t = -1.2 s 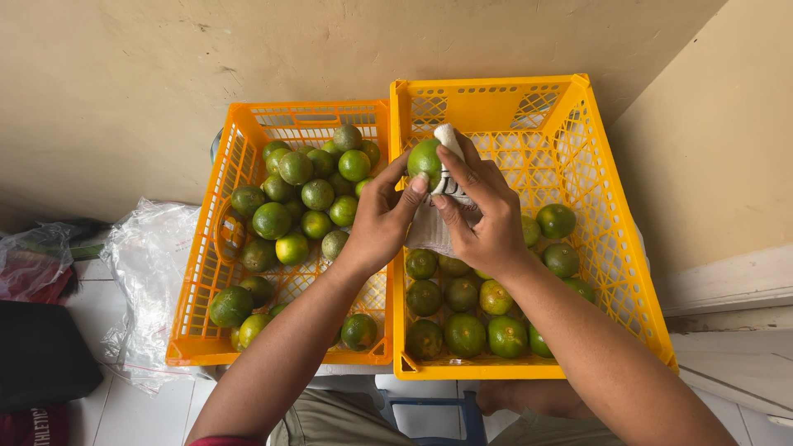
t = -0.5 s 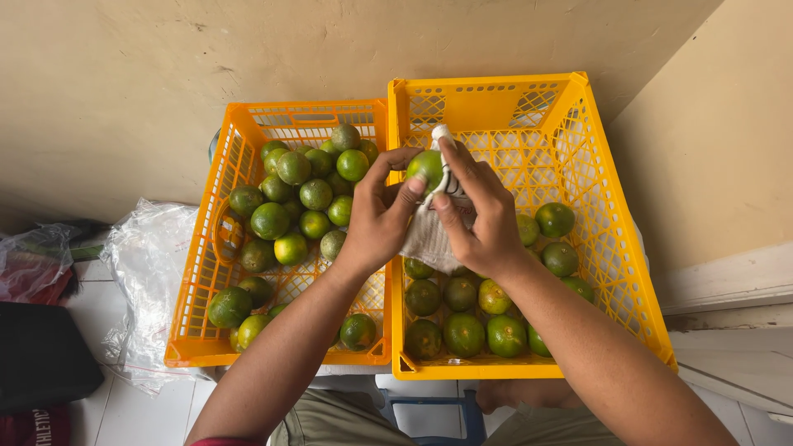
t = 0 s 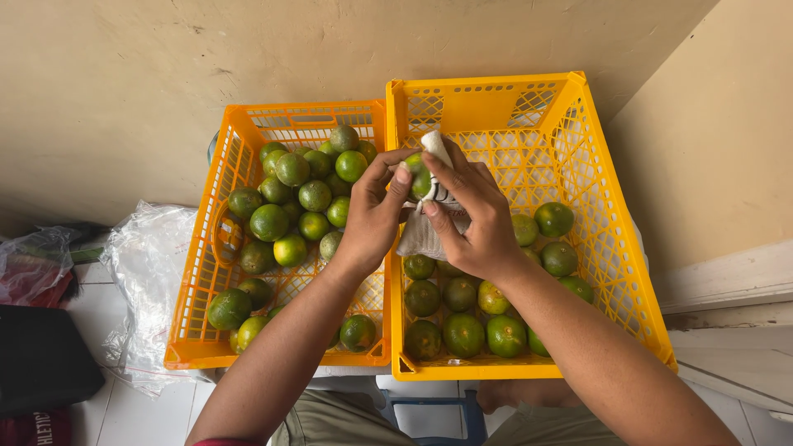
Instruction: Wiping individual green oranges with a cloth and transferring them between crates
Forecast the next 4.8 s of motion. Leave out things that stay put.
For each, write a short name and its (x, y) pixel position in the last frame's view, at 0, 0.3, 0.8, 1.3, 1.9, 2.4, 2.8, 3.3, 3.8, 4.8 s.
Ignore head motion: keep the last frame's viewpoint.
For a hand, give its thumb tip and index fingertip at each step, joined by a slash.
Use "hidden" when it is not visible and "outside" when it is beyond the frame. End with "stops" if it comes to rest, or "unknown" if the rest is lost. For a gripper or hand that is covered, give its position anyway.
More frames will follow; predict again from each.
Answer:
white cloth with dark markings: (434, 208) (447, 222) (444, 225) (444, 225) (442, 222) (444, 220) (446, 229) (434, 225) (436, 222) (444, 220)
left hand: (399, 161)/(415, 146) (430, 190)/(434, 147) (436, 196)/(434, 143) (429, 196)/(428, 142) (422, 188)/(415, 145) (432, 192)/(422, 145) (430, 195)/(431, 142) (427, 191)/(428, 145) (426, 189)/(430, 143) (435, 195)/(437, 156)
right hand: (428, 200)/(422, 151) (472, 187)/(451, 136) (469, 188)/(469, 148) (467, 180)/(456, 148) (463, 182)/(447, 144) (465, 182)/(450, 145) (464, 177)/(450, 140) (456, 183)/(444, 144) (461, 176)/(445, 140) (457, 180)/(439, 151)

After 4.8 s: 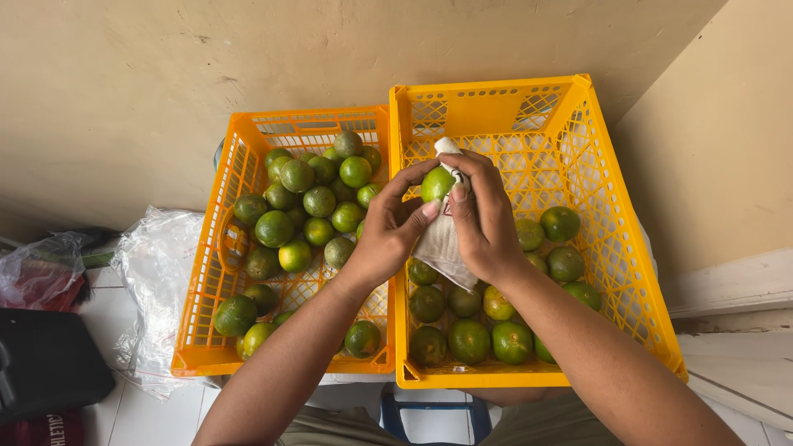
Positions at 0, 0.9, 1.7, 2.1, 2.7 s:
green orange: (440, 186) (424, 183) (426, 180) (429, 183) (427, 175)
white cloth with dark markings: (447, 228) (439, 212) (446, 211) (448, 213) (445, 218)
left hand: (438, 202)/(440, 163) (406, 182)/(412, 150) (411, 180)/(422, 158) (413, 182)/(423, 157) (425, 190)/(419, 158)

